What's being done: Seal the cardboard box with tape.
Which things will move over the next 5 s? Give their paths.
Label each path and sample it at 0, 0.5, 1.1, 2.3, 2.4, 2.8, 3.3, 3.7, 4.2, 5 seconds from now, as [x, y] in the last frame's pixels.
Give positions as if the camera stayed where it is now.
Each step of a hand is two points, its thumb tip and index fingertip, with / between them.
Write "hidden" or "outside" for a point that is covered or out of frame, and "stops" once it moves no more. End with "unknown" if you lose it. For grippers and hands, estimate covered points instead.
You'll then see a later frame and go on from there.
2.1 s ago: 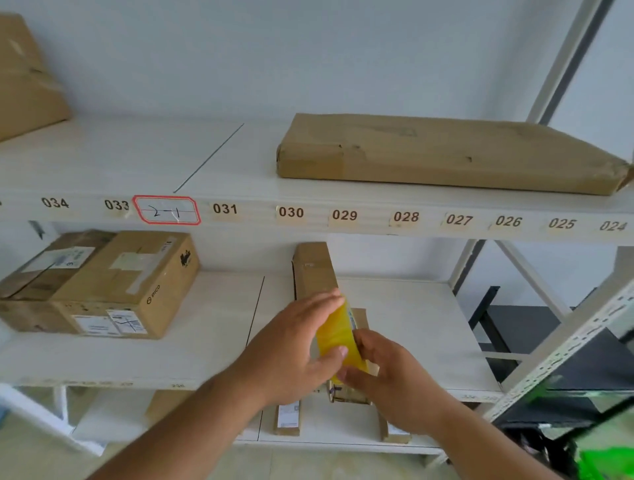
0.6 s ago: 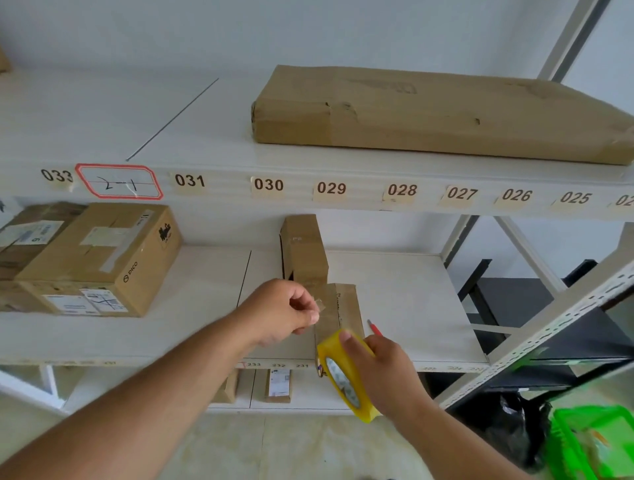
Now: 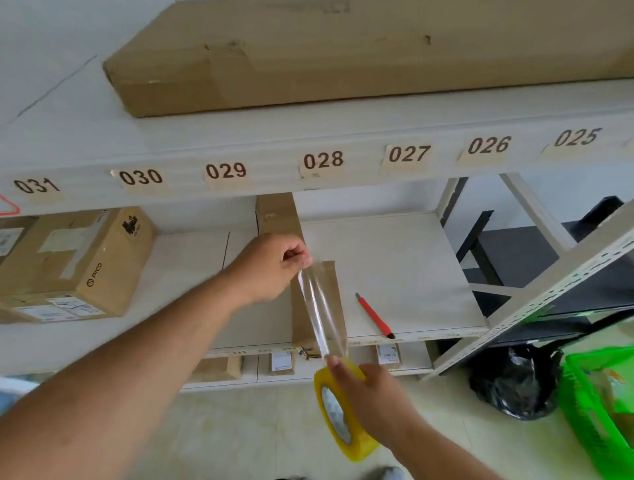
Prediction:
yellow tape roll: [343, 411] [320, 403] [313, 391] [322, 390] [323, 390] [322, 392] [324, 390] [324, 392] [329, 395] [332, 384]
left hand: [307, 254]/[309, 261] [305, 246]/[307, 253] [305, 244]/[307, 251] [313, 252]/[313, 257] [314, 252]/[314, 259] [310, 261]/[309, 261] [315, 263]/[315, 268] [326, 262]/[320, 274] [298, 349]/[344, 308] [305, 341]/[354, 303]
right hand: [334, 352]/[345, 390] [317, 356]/[312, 359] [313, 340]/[306, 349] [323, 335]/[316, 340] [324, 335]/[317, 340] [327, 336]/[318, 344] [326, 337]/[319, 343] [329, 335]/[323, 343] [332, 342]/[329, 351] [335, 334]/[349, 350]

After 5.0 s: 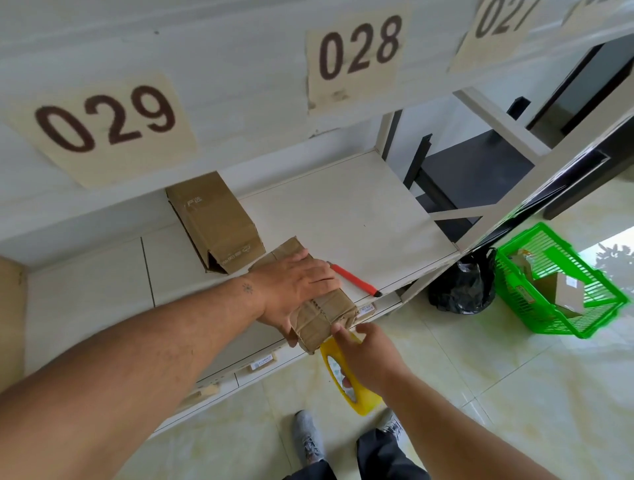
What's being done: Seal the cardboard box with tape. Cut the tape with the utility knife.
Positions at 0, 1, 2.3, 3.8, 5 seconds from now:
yellow tape roll: [348, 376] [349, 348] [345, 341] [349, 354] [345, 361]
small cardboard box with center seam: [307, 295] [311, 287] [315, 267] stops
red utility knife: [355, 280] [355, 280] [354, 277] [318, 285] [342, 313]
left hand: [299, 342]/[339, 277] [301, 329]/[340, 268] [333, 315]/[326, 307] [335, 315]/[333, 317] [329, 316]/[332, 320]
right hand: [333, 321]/[350, 329] [338, 325]/[352, 347] [365, 284]/[367, 290] [321, 297]/[329, 279] [378, 319]/[368, 311]

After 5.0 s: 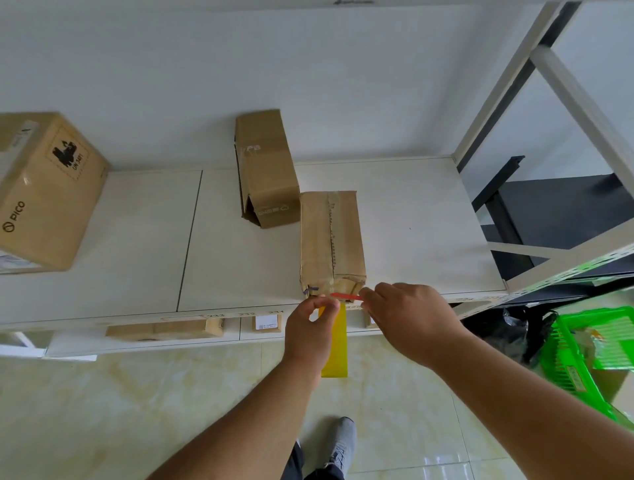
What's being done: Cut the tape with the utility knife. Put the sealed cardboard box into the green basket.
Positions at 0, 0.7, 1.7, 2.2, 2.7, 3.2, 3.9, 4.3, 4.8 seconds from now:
yellow tape roll: [335, 344] [332, 337] [309, 338] [298, 357] [363, 428] outside [439, 468] [445, 447] [423, 413]
red utility knife: [350, 297] [408, 290] [395, 264] stops
left hand: [336, 296]/[338, 301] [336, 293]/[334, 296] [315, 290]/[316, 293] [297, 285]/[304, 277] [340, 287]/[344, 286] [373, 310]/[386, 306] [368, 305]/[378, 268] [389, 293]/[387, 251] [380, 294]/[371, 304]
right hand: [384, 318]/[376, 306] [423, 294]/[425, 295] [323, 274]/[337, 241] [345, 266]/[345, 275] [338, 313]/[353, 252] [373, 329]/[357, 310] [375, 311]/[365, 300] [382, 298]/[367, 285] [368, 307]/[369, 284]

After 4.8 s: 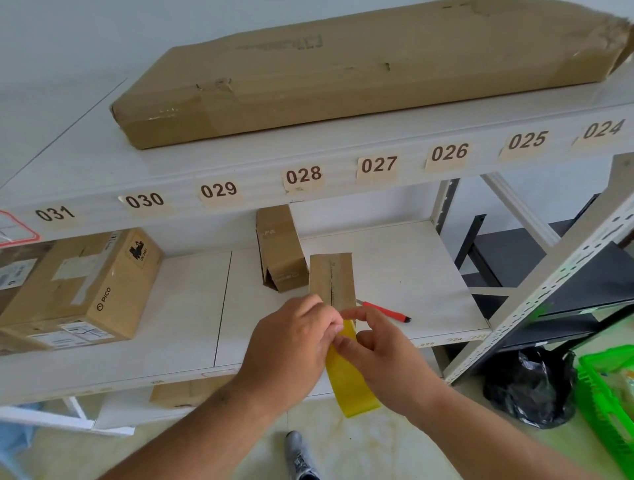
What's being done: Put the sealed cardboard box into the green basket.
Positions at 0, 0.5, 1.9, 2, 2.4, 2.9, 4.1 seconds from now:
yellow tape roll: [350, 374] [339, 367] [201, 319] stops
small cardboard box with center seam: [333, 284] [333, 284] [333, 284] [333, 284] [323, 293] stops
left hand: [338, 321]/[336, 329] [330, 315]/[327, 324] [211, 334]/[209, 328] [208, 339]/[207, 334] [318, 298]/[298, 291] [310, 301]/[301, 293] [302, 299]/[301, 299]
right hand: [338, 333]/[338, 319] [333, 343]/[338, 314] [346, 304]/[343, 301] [349, 308]/[348, 294] [329, 325]/[324, 312] [321, 294]/[325, 272] [321, 319]/[309, 305]

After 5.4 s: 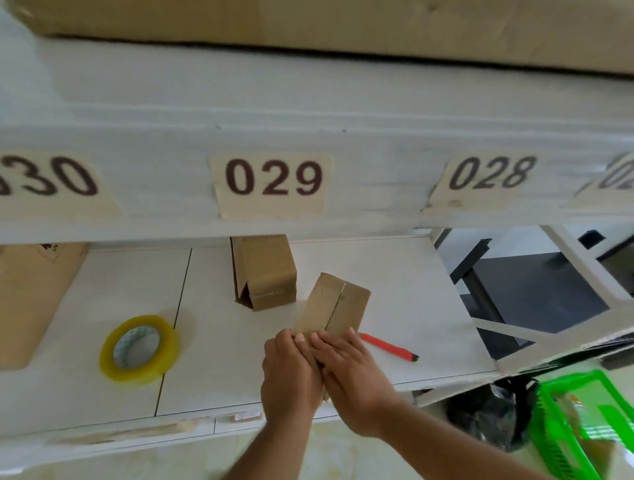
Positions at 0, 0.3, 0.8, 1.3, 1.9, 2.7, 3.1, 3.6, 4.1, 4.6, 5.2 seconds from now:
small cardboard box with center seam: [331, 323] [327, 330] [321, 317] [417, 358] outside outside outside outside outside outside outside
left hand: [298, 331]/[299, 339] [307, 331]/[296, 342] [354, 375]/[329, 347] outside/[463, 452] outside unknown
right hand: [323, 358]/[301, 338] [335, 363]/[340, 348] [367, 387]/[361, 372] outside outside unknown

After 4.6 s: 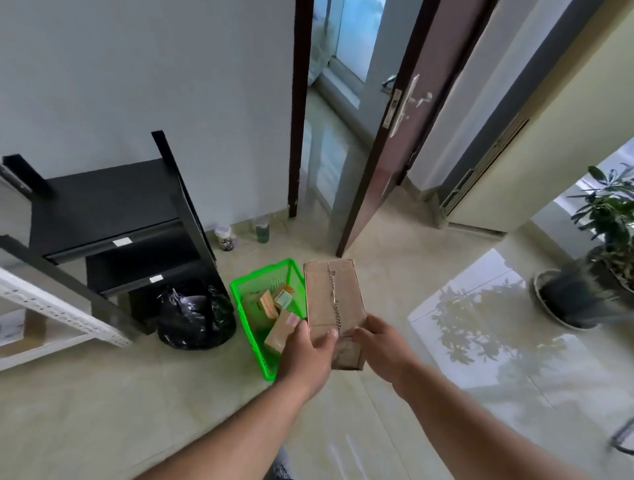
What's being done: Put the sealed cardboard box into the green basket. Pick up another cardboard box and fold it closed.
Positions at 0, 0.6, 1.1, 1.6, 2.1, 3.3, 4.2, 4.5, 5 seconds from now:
small cardboard box with center seam: [334, 310] [316, 296] [286, 297] [286, 297] [286, 297] hidden hidden hidden hidden
left hand: [335, 329]/[319, 327] [336, 278]/[326, 283] [295, 290]/[281, 300] [268, 297]/[248, 300] [29, 338]/[5, 334] outside outside outside outside
right hand: [356, 337]/[344, 326] [353, 271]/[342, 272] [324, 250]/[324, 246] [319, 252]/[317, 249] [135, 272]/[140, 274] outside outside outside outside

